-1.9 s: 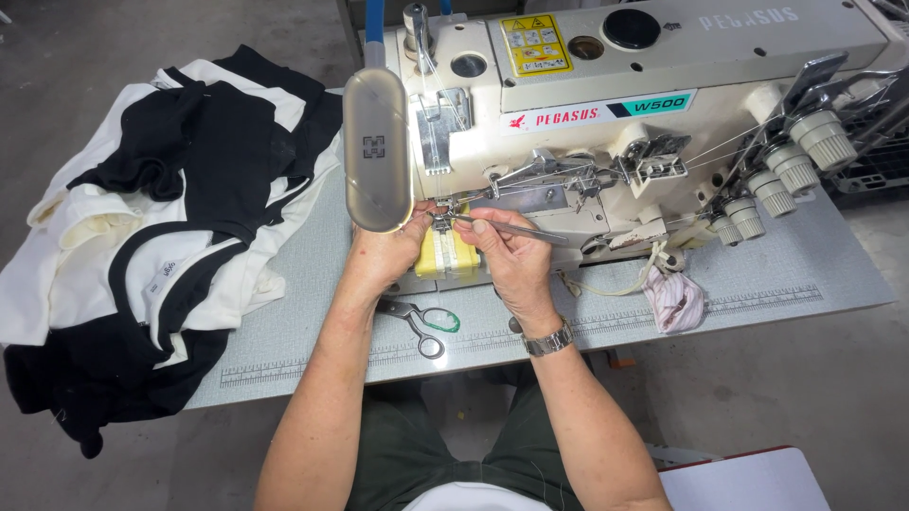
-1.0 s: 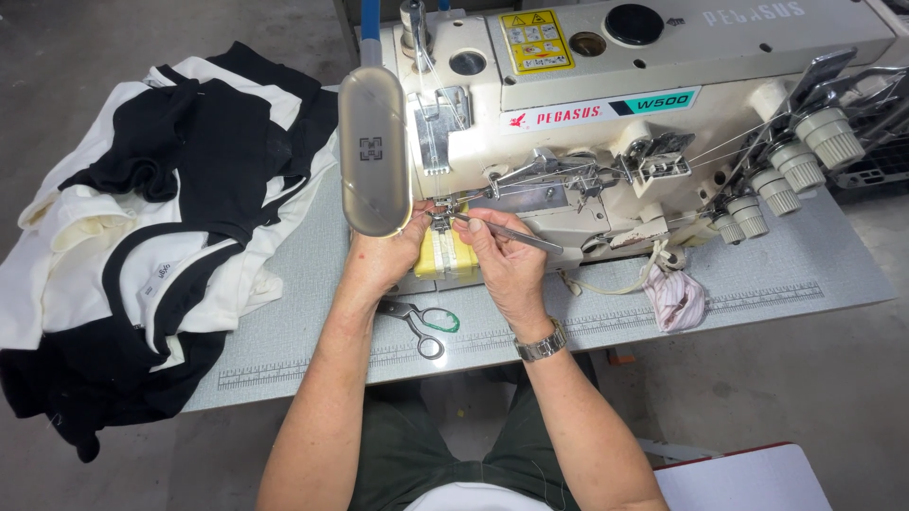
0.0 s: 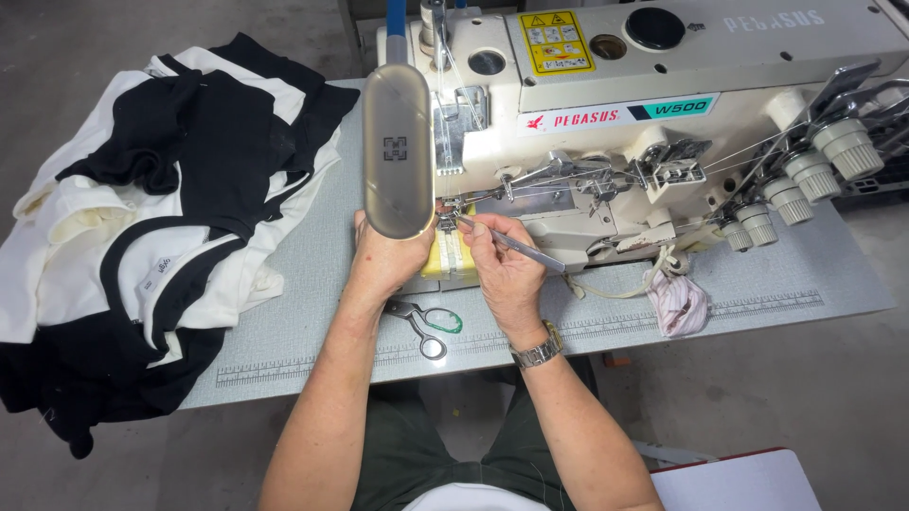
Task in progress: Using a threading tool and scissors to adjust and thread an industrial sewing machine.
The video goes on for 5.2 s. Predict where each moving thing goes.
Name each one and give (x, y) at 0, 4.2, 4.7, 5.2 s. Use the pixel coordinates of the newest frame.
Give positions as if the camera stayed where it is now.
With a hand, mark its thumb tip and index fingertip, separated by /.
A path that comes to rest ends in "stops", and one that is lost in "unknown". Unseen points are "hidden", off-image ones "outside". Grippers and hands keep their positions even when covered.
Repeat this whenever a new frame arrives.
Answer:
scissors with green-wrapped handle: (415, 315) hidden hidden (558, 441)

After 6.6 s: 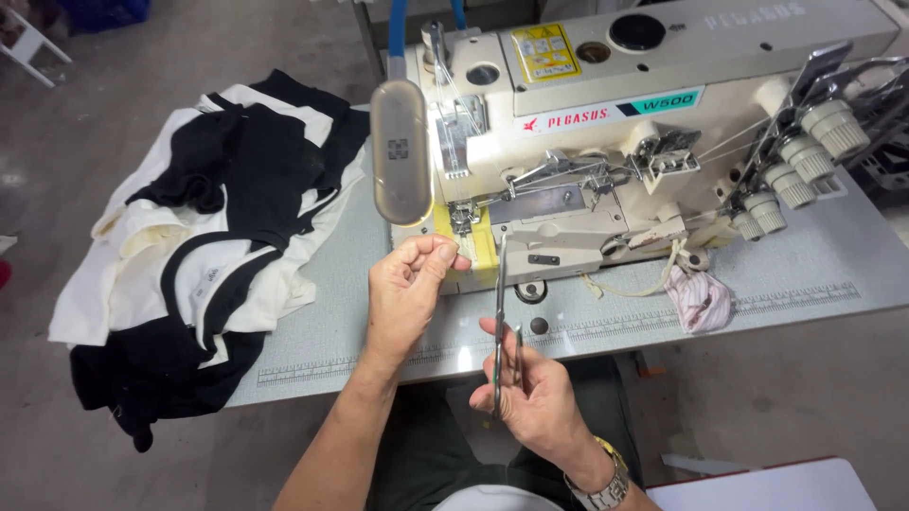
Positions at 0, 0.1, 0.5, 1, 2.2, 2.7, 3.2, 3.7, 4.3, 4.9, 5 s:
metal threading tweezers: hidden hidden hidden hidden (553, 299) (489, 284) (486, 279) (508, 283) (518, 263) stops
scissors with green-wrapped handle: (501, 338) (486, 344) (471, 336) (492, 348) (453, 329) stops
left hand: (449, 248)/(459, 249) (445, 242)/(453, 242) (455, 262)/(461, 256) (453, 268)/(461, 265) (441, 233)/(449, 230) (439, 218)/(450, 212) (433, 223)/(443, 218) (405, 230)/(411, 217) (448, 226)/(438, 218) (455, 226)/(460, 216) (454, 227)/(460, 217)
right hand: (481, 386)/(479, 346) (460, 403)/(471, 327) (439, 395)/(456, 316) (482, 383)/(475, 332) (520, 284)/(509, 272) (445, 260)/(452, 240) (443, 256)/(450, 239) (465, 255)/(471, 241) (482, 246)/(487, 230) stops

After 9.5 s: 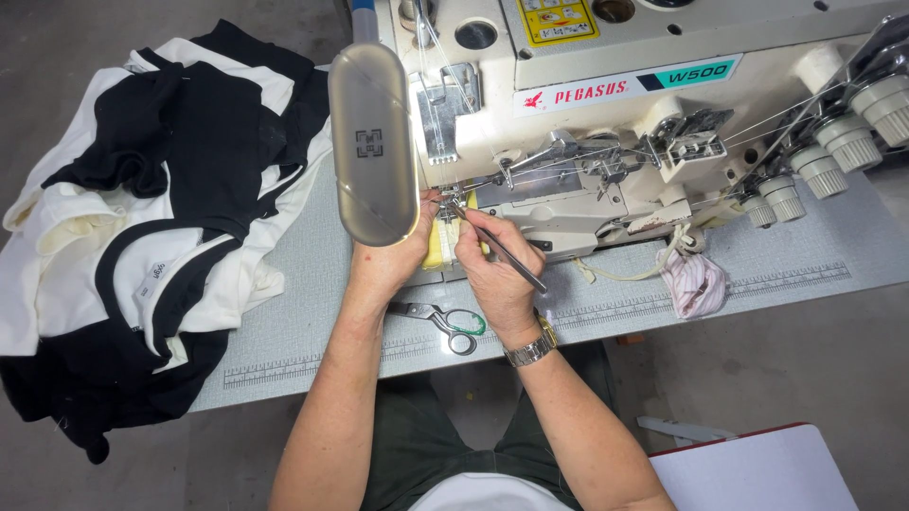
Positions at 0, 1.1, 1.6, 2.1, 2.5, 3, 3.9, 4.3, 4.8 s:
metal threading tweezers: (504, 254) (506, 253) (506, 252) (525, 258) (500, 228) (531, 281) hidden hidden hidden
scissors with green-wrapped handle: (438, 315) (438, 315) (438, 315) (438, 315) (438, 315) (438, 315) (438, 315) (515, 380) (487, 366)
left hand: (435, 205)/(437, 196) (435, 202)/(433, 197) (436, 202)/(432, 193) (437, 236)/(440, 241) (426, 264)/(437, 264) (300, 246)/(276, 211) (474, 304)/(476, 316) (462, 265)/(461, 272) (455, 251)/(454, 262)
right hand: (468, 227)/(469, 213) (472, 225)/(470, 211) (471, 224)/(471, 211) (500, 247)/(477, 234) (447, 223)/(438, 232) (486, 295)/(470, 285) (448, 342)/(448, 327) (535, 406)/(528, 389) (529, 426)/(455, 356)

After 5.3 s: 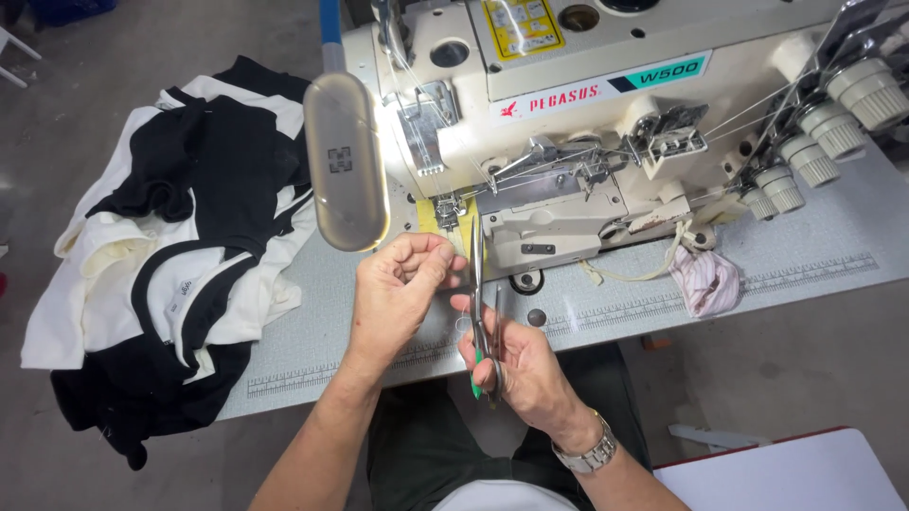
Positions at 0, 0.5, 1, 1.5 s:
metal threading tweezers: hidden hidden (425, 343) (531, 317)
scissors with green-wrapped handle: (480, 315) (468, 326) (426, 316) (430, 322)
left hand: (450, 249)/(453, 248) (455, 257)/(460, 261) (422, 249)/(429, 250) (423, 238)/(427, 244)
right hand: (476, 370)/(451, 302) (446, 397)/(454, 312) (480, 357)/(447, 324) (532, 301)/(506, 315)

